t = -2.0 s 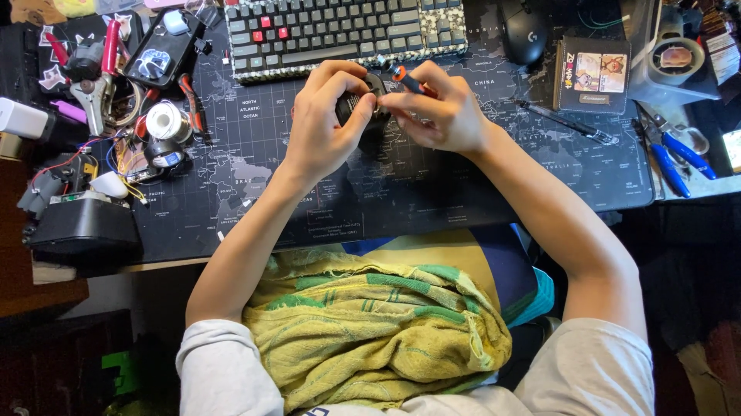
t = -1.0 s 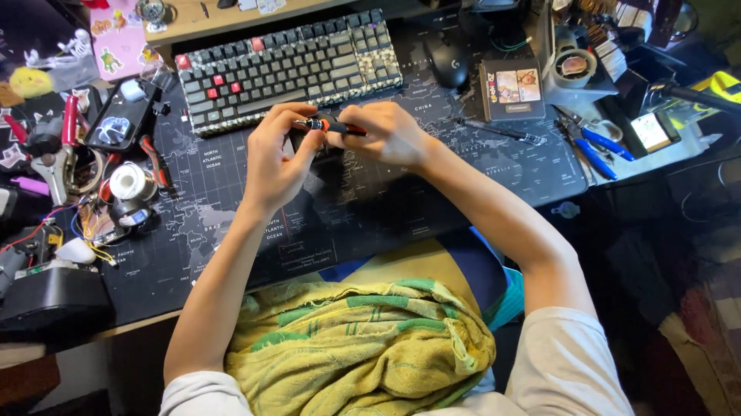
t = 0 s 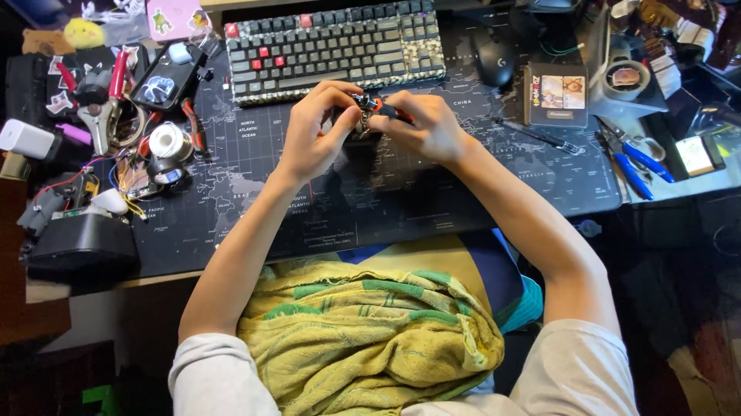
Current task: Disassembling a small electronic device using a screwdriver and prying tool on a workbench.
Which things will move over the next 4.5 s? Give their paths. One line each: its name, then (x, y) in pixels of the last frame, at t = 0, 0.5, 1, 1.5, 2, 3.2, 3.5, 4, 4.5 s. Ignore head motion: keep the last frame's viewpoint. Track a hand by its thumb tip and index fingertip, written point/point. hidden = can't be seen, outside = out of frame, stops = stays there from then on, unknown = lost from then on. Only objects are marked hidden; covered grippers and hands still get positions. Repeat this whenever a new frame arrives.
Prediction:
orange and black screwdriver: (389, 111) (390, 106) (397, 85) (408, 71) (406, 67) (403, 70) (407, 66) (386, 87) (382, 89)
left hand: (358, 109)/(357, 115) (353, 105)/(354, 113) (351, 103)/(355, 105) (348, 101)/(353, 104) (349, 102)/(349, 116) (356, 113)/(371, 107) (352, 114)/(365, 109) (344, 110)/(348, 106) (337, 104)/(340, 103)
right hand: (377, 116)/(369, 123) (381, 113)/(371, 121) (376, 111)/(373, 111) (382, 94)/(382, 95) (380, 94)/(380, 94) (383, 102)/(378, 97) (387, 96)/(381, 91) (380, 149)/(363, 100) (373, 165)/(358, 101)

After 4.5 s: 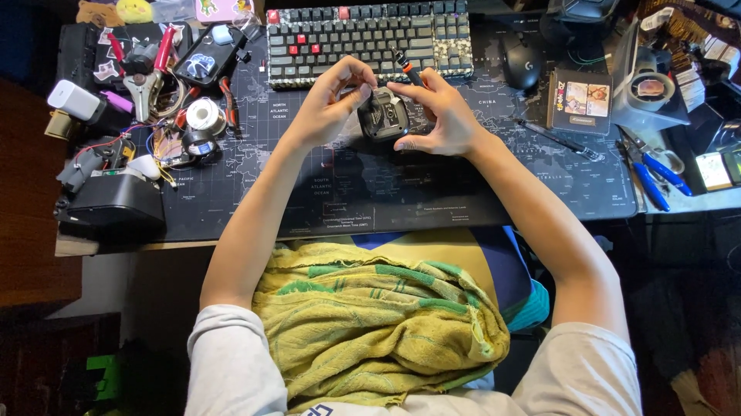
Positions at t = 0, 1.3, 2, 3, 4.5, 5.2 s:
orange and black screwdriver: (413, 76) (414, 76) (445, 78) (481, 108) (447, 94) (461, 108)
grey square rubber ring: (380, 102) (369, 97) (394, 112) (390, 118) (388, 115) (397, 122)
left hand: (370, 85)/(373, 85) (352, 72)/(355, 72) (378, 106)/(383, 105) (386, 134)/(382, 146) (388, 122)/(389, 133) (395, 126)/(393, 145)
right hand: (397, 149)/(388, 87) (397, 149)/(390, 89) (417, 132)/(412, 92) (443, 110)/(436, 117) (410, 120)/(409, 110) (428, 108)/(418, 113)

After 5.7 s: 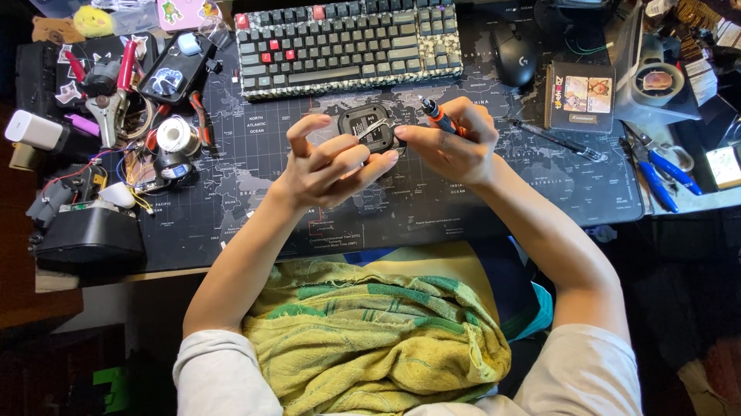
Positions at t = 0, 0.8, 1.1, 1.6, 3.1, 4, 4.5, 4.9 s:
orange and black screwdriver: (443, 121) (439, 115) (434, 114) (432, 124) (440, 93) (437, 87) (323, 114) (313, 108)
grey square rubber ring: (376, 139) (381, 140) (382, 137) (381, 141) hidden (266, 165) (252, 170) (252, 170)
left hand: (373, 148)/(388, 159) (369, 143)/(392, 148) (384, 146)/(390, 143) (385, 144)/(383, 150) (330, 104)/(333, 108) (293, 175)/(277, 169) (303, 122)/(319, 98) (286, 112)/(288, 92)
right hand: (411, 122)/(400, 131) (402, 128)/(399, 132) (399, 131)/(398, 135) (398, 136)/(392, 142) (408, 116)/(406, 116) (419, 106)/(408, 103) (333, 162)/(336, 162) (337, 128)/(362, 139)

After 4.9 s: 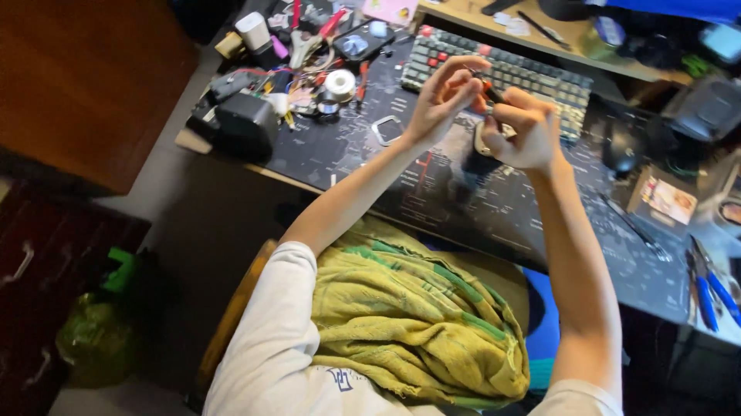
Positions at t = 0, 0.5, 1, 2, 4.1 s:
orange and black screwdriver: (492, 95) (502, 105) (519, 104) (539, 94) (560, 89)
left hand: (478, 87)/(488, 74) (480, 86)/(488, 84) (417, 28)/(416, 35) (452, 2)/(456, 5) unknown
right hand: (494, 120)/(508, 136) (497, 123)/(504, 142) (509, 118)/(515, 139) (524, 106)/(522, 123) (545, 100)/(533, 122)

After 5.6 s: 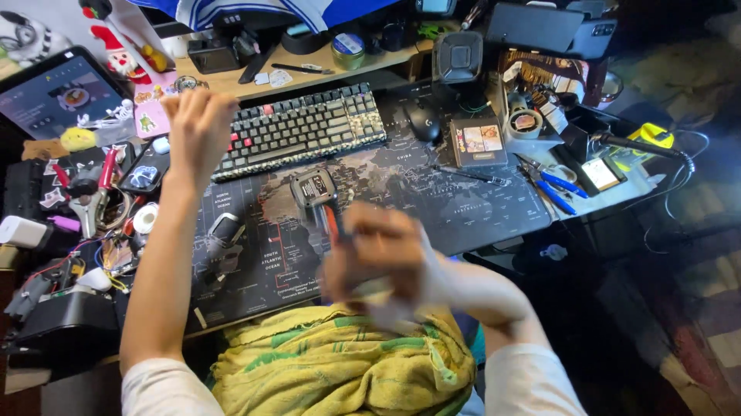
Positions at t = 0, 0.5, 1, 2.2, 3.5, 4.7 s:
orange and black screwdriver: (333, 229) outside (300, 255) (406, 227) (365, 235) (318, 156)
left hand: (233, 100)/(234, 106) (281, 149)/(281, 151) (277, 153)/(274, 154) (307, 163)/(299, 160) (215, 347)/(217, 348) (290, 198)/(289, 197)
right hand: (353, 283)/(338, 290) outside (306, 290)/(303, 281) (403, 232)/(412, 222) (369, 249)/(360, 244) (302, 163)/(331, 111)

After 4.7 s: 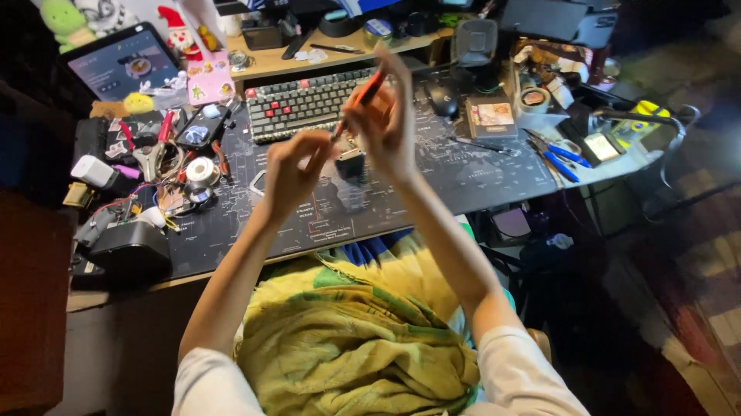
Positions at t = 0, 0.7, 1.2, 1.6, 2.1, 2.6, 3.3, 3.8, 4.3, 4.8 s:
orange and black screwdriver: (364, 99) (363, 58) (363, 70) (359, 75) (368, 71) (368, 75) (362, 81) (358, 80) stops
small black cube-shaped device: (350, 156) (350, 156) (350, 156) (350, 156) (350, 156) (352, 137) (350, 137) (349, 141) stops
left hand: (331, 146)/(330, 145) (341, 109)/(337, 113) (343, 114)/(338, 117) (341, 115)/(338, 119) (349, 132)/(343, 114) (354, 160)/(349, 124) (354, 154)/(349, 115) (351, 153)/(347, 118) (347, 154)/(348, 124) (339, 146)/(352, 129)
right hand: (348, 108)/(379, 58) (354, 58)/(372, 30) (353, 69)/(376, 42) (352, 74)/(369, 43) (362, 68)/(384, 40) (357, 77)/(380, 43) (351, 87)/(370, 51) (348, 87)/(362, 54) (347, 87)/(358, 51) (351, 82)/(361, 46)

